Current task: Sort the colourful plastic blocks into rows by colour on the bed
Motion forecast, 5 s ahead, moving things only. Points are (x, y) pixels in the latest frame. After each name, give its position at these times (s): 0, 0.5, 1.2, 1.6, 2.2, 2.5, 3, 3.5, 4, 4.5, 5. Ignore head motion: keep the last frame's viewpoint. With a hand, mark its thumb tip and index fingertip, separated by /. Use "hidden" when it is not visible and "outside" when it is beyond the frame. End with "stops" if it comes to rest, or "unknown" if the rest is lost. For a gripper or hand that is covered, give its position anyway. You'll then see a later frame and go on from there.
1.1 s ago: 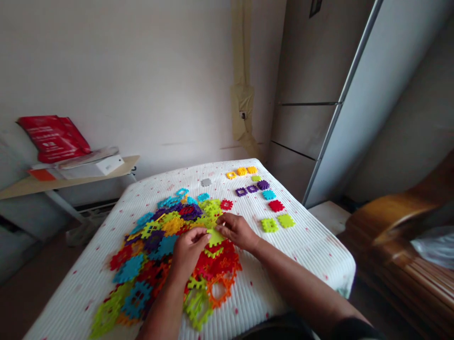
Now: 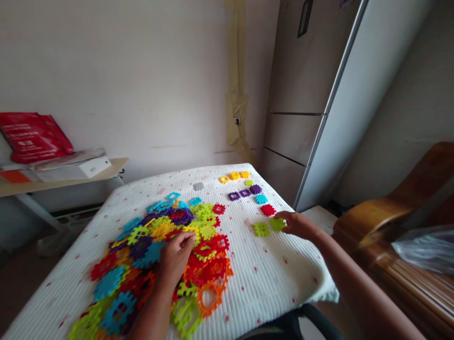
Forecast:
lime green solid square tile: (207, 231) (207, 231) (210, 222) (219, 237) (255, 277) (255, 275) (254, 259) (254, 258) (279, 222) stops
left hand: (195, 236)/(196, 236) (202, 234)/(206, 230) (204, 224)/(208, 220) (213, 234)/(205, 215) (210, 232)/(215, 228) (209, 233)/(213, 230) stops
right hand: (286, 228)/(275, 219) (275, 222)/(267, 214) (241, 234)/(236, 229) (221, 250)/(214, 230) (253, 234)/(249, 235) (259, 289)/(253, 265) (258, 251)/(255, 242) (260, 266)/(249, 249) (286, 227)/(273, 214) stops

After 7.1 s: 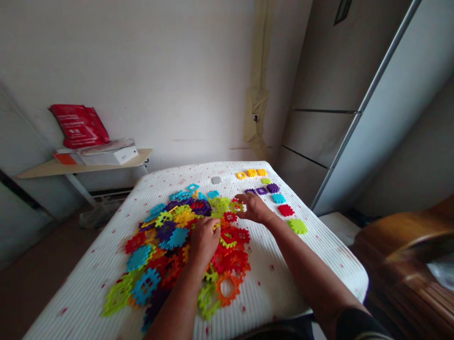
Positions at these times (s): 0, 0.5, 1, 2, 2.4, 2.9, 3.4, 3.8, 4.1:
lime green window tile: (237, 206) (285, 225) (283, 229) (282, 228) (282, 228) (282, 228) hidden hidden hidden
lime green window tile: hidden (219, 210) (219, 210) (220, 209) (223, 215) (222, 220) (276, 224) (287, 228) (285, 228)
left hand: (217, 227)/(221, 222) (217, 226)/(221, 223) (217, 226)/(222, 224) (213, 226)/(218, 221) (215, 219)/(213, 211) (219, 222)/(216, 214) (223, 223)/(222, 219) stops
right hand: (239, 215)/(236, 199) (287, 231)/(275, 215) (290, 237)/(274, 221) (220, 210)/(219, 203) (230, 220)/(220, 202) (226, 230)/(220, 206) (276, 234)/(265, 211) (291, 237)/(277, 216) (291, 237)/(276, 218)

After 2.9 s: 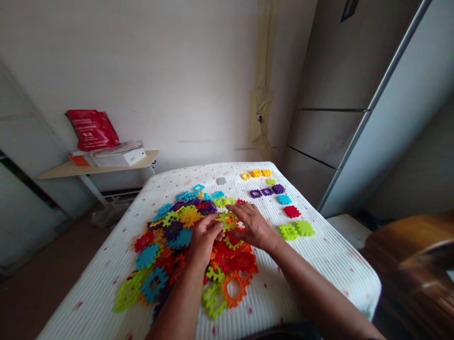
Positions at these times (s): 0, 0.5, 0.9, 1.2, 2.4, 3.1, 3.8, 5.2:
lime green window tile: (228, 221) (281, 225) (292, 230) (291, 230) hidden (290, 228) stops
lime green window tile: hidden (230, 202) (230, 202) (230, 202) (230, 202) (229, 202) (223, 211) (237, 230)
left hand: (224, 223)/(221, 215) (229, 224)/(227, 220) (229, 224)/(228, 221) (228, 225)/(227, 222) (214, 218)/(210, 210) (215, 220)/(213, 211) (217, 217)/(216, 211) (224, 221)/(220, 210)
right hand: (232, 231)/(226, 207) (282, 235)/(271, 212) (297, 239)/(283, 217) (298, 239)/(282, 219) (247, 211)/(240, 202) (232, 208)/(228, 196) (222, 221)/(225, 201) (240, 241)/(234, 215)

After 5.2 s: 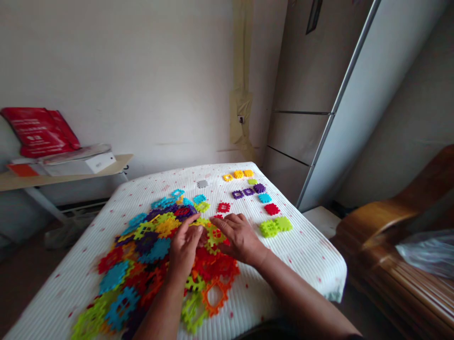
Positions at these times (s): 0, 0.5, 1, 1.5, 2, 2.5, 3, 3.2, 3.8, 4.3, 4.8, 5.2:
lime green window tile: (216, 234) (272, 227) (270, 227) (269, 227) (269, 227) (270, 226) (270, 226) (270, 226) (270, 226) (270, 226) hidden hidden
lime green window tile: (201, 207) (201, 207) (201, 207) (201, 207) (201, 207) (201, 207) (200, 206) (202, 205) (257, 197) (286, 217) (272, 226) (271, 227)
left hand: (202, 227)/(199, 215) (201, 227)/(198, 217) (201, 227)/(198, 217) (201, 227)/(198, 218) (198, 227)/(195, 217) (176, 226)/(164, 214) (176, 226)/(163, 213) (176, 225)/(164, 214) (186, 226)/(182, 217) (189, 226)/(186, 217) stops
right hand: (220, 246)/(213, 219) (281, 234)/(267, 215) (279, 234)/(264, 217) (275, 236)/(262, 218) (270, 234)/(260, 213) (217, 212)/(213, 206) (200, 213)/(204, 203) (206, 211)/(204, 198) (264, 209)/(255, 189) (295, 223)/(281, 206) (282, 234)/(266, 215) (278, 235)/(263, 217)

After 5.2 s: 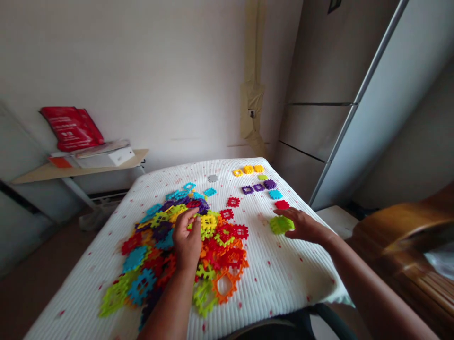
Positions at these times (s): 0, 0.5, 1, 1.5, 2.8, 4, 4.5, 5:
yellow window tile: (208, 222) (208, 222) (208, 222) (211, 222) (236, 179) (246, 168) stops
left hand: (198, 217)/(197, 210) (196, 218)/(195, 210) (207, 226)/(201, 215) (205, 226)/(208, 218) (203, 215)/(190, 204) (201, 212)/(190, 208) (192, 211)/(181, 206) (102, 241)/(95, 238)
right hand: (288, 232)/(273, 213) (286, 230)/(272, 213) (243, 232)/(234, 220) (231, 233)/(230, 229) (238, 188)/(231, 175) (250, 171)/(245, 163) (246, 166)/(239, 159) (213, 183)/(206, 183)

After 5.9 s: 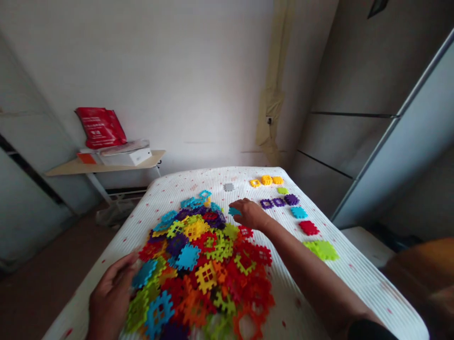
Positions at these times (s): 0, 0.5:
light blue square tile: (235, 212) (262, 229)
left hand: (138, 263)/(133, 255) (125, 269)/(123, 263)
right hand: (236, 216)/(230, 208) (264, 223)/(264, 225)

